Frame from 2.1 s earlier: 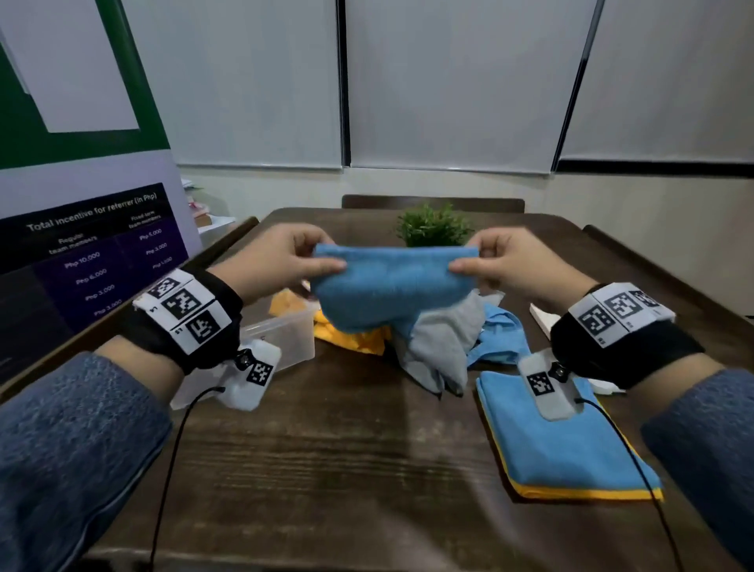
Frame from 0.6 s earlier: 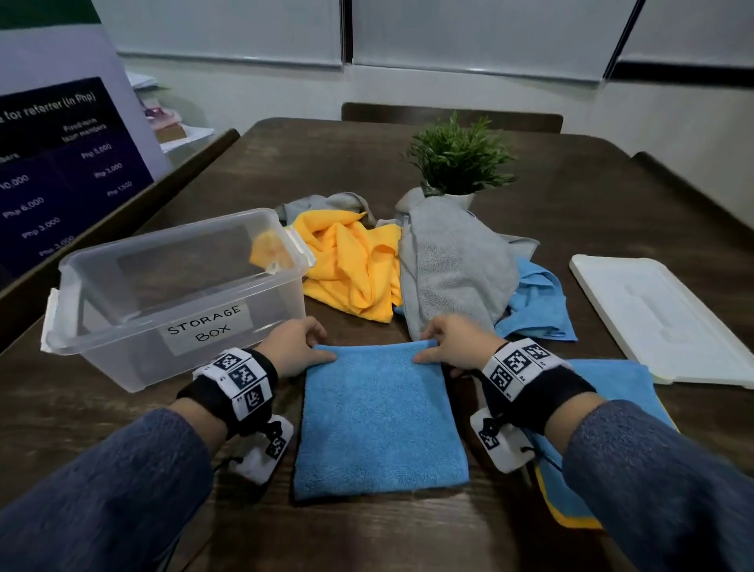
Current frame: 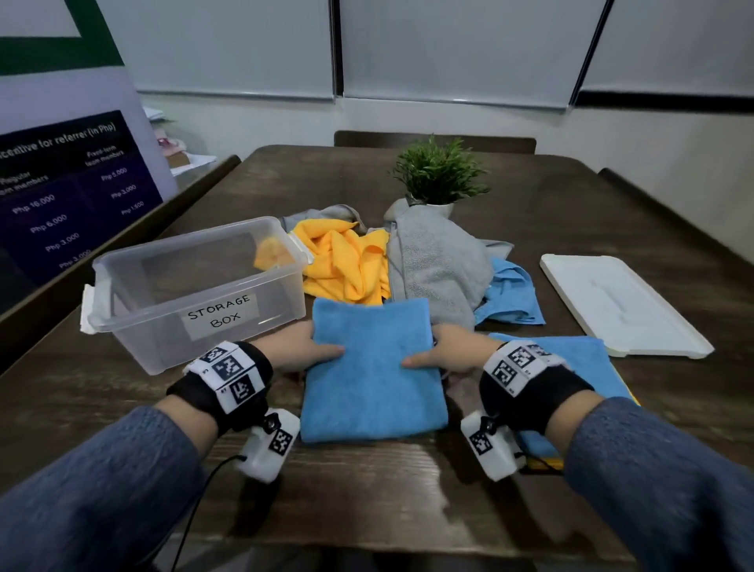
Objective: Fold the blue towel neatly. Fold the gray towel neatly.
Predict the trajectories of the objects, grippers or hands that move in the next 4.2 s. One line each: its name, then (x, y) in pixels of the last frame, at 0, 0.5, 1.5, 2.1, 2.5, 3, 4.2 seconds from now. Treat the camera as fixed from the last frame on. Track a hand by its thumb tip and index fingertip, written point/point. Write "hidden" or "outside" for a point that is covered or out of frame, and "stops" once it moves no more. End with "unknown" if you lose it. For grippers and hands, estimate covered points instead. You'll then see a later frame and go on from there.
blue towel: (372, 369) (577, 364) (592, 392) (563, 403) stops
gray towel: (436, 262) (436, 262) (436, 262) (436, 262) (435, 266) (404, 259) (368, 265)
left hand: (348, 351)/(343, 340) (518, 345)/(487, 309) (553, 409)/(526, 363) (420, 284)/(398, 286) (405, 272)/(398, 265) (345, 187)/(355, 178) (357, 157)/(361, 115)
right hand: (402, 365)/(405, 348) (584, 342)/(602, 322) (560, 408)/(563, 363) (439, 315)/(452, 289) (428, 299)/(447, 288) (477, 268)/(496, 284) (403, 226)/(407, 220)

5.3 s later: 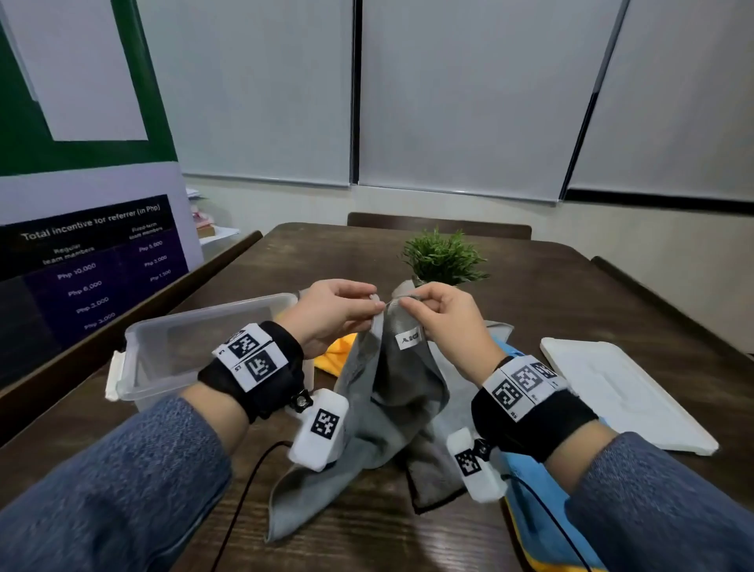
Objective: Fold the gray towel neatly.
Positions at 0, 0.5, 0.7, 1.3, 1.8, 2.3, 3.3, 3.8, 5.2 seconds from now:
gray towel: (383, 401) (380, 401) (388, 396) (439, 392) (424, 312) (408, 404) (393, 435) (387, 455) (382, 427)
left hand: (381, 309)/(376, 293) (376, 280)/(379, 287) (380, 272)/(387, 305) (385, 279)/(362, 280) (377, 137)/(359, 127) (374, 230)/(365, 219) (349, 369)/(347, 361) (331, 488)/(332, 476) (367, 386)/(359, 368)
right hand: (401, 299)/(402, 300) (382, 321)/(391, 305) (411, 297)/(409, 291) (496, 249)/(490, 256) (539, 170)/(539, 179) (485, 251)/(483, 258) (431, 379)/(442, 376) (430, 502)/(438, 490) (410, 405)/(435, 388)

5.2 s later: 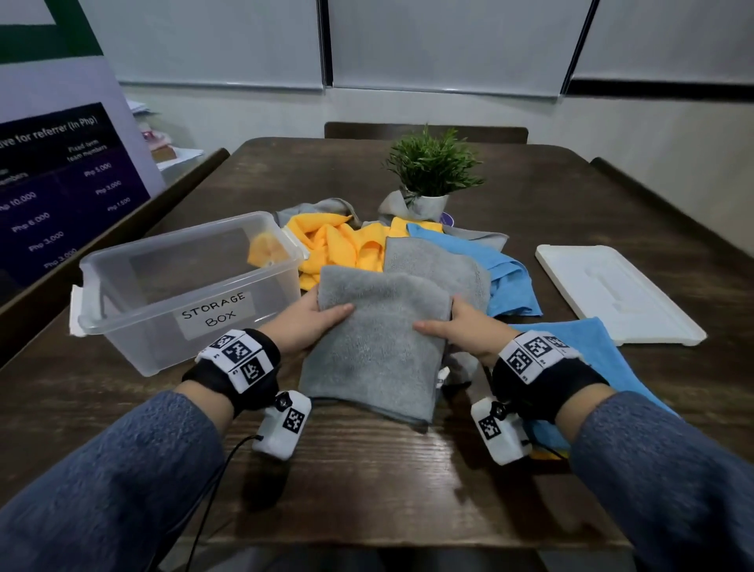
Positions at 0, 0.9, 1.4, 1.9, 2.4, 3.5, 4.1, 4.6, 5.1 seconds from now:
gray towel: (377, 342) (549, 330) (587, 365) (597, 380) (564, 367) (567, 384) stops
gray towel: (445, 267) (445, 267) (445, 267) (445, 267) (445, 267) (428, 314) (411, 298) (414, 226) (395, 222)
left hand: (358, 302)/(349, 285) (503, 298)/(483, 286) (531, 335)/(499, 303) (574, 375)/(533, 305) (564, 424)/(530, 343) (398, 288)/(394, 287) (390, 260)/(388, 267) (344, 192)/(339, 222) (257, 114)/(258, 152)
right hand: (405, 319)/(431, 301) (587, 289)/(587, 288) (611, 351)/(611, 316) (603, 351)/(626, 297) (580, 407)/(563, 340) (416, 270)/(427, 227) (418, 234)/(432, 240) (510, 116)/(521, 139) (524, 114)/(538, 131)

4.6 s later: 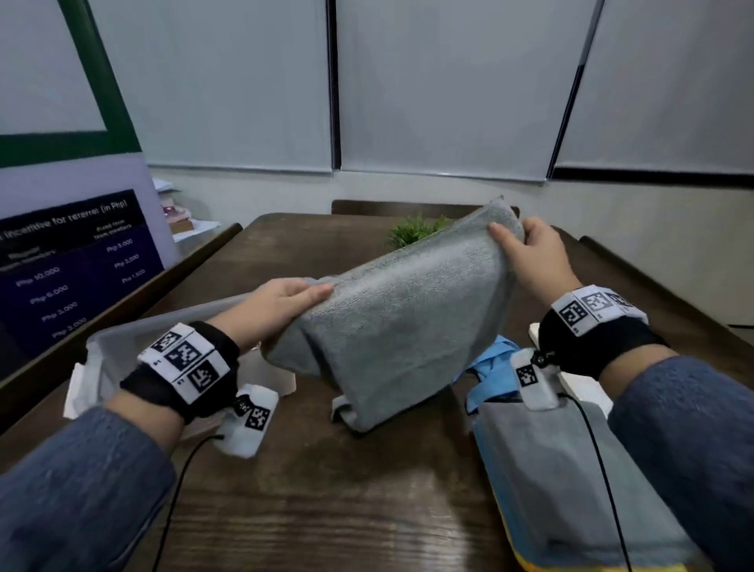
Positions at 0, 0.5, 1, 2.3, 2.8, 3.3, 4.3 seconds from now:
gray towel: (401, 318) (382, 314) (348, 371) (361, 461) (361, 446) (368, 367) (396, 355)
left hand: (335, 288)/(329, 316) (262, 223)/(260, 254) (253, 287)/(262, 309) (308, 413)/(293, 409) (321, 399)/(289, 393) (286, 334)/(263, 346) (266, 345)/(257, 342)
right hand: (486, 223)/(499, 240) (498, 222)/(511, 236) (474, 323)/(507, 333) (431, 402)/(441, 395) (426, 389)/(439, 378) (483, 316)/(491, 321) (516, 291)/(520, 279)

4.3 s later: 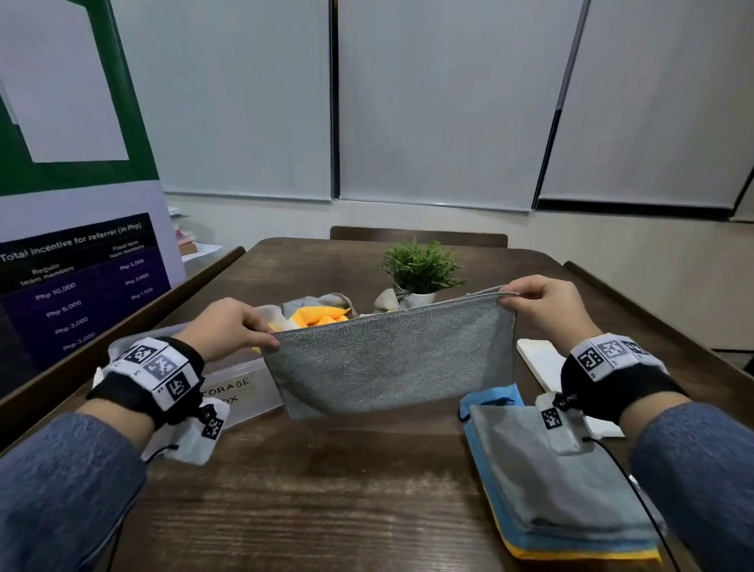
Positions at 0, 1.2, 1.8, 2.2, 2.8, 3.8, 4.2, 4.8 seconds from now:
gray towel: (395, 357) (384, 389) (383, 383) (411, 363) (443, 348) (557, 463) (539, 455) (564, 445)
left hand: (280, 347)/(272, 344) (343, 327)/(343, 323) (342, 298)/(356, 308) (362, 375)/(357, 319) (388, 300)/(390, 303) (550, 434)/(515, 394) (554, 495)/(521, 426) (560, 453)/(543, 415)
right hand: (499, 301)/(502, 290) (431, 317)/(418, 314) (385, 329)/(381, 320) (414, 301)/(409, 295) (500, 293)/(496, 279) (556, 438)/(552, 399) (563, 479)/(546, 425) (573, 456)/(567, 419)

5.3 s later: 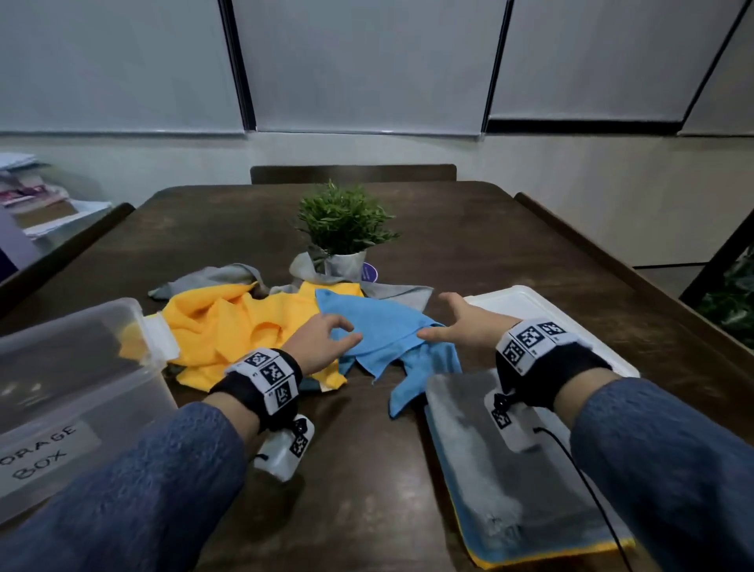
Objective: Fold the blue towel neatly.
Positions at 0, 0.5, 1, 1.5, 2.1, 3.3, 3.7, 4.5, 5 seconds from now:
blue towel: (391, 337) (383, 330) (391, 315) (266, 443) (157, 501) (211, 532) (218, 425) (167, 509) (173, 382)
left hand: (361, 333)/(352, 331) (359, 344)/(356, 328) (328, 268)/(322, 275) (126, 238)/(133, 257) outside (173, 398)/(216, 347) (77, 228)/(48, 179) (34, 241)/outside (4, 181)/outside
right hand: (418, 333)/(441, 297) (407, 345)/(416, 320) (403, 308)/(421, 299) (315, 341)/(340, 342) (326, 355)/(356, 366) (238, 280)/(226, 276) (338, 190)/(336, 180) (302, 243)/(284, 223) (310, 165)/(285, 145)

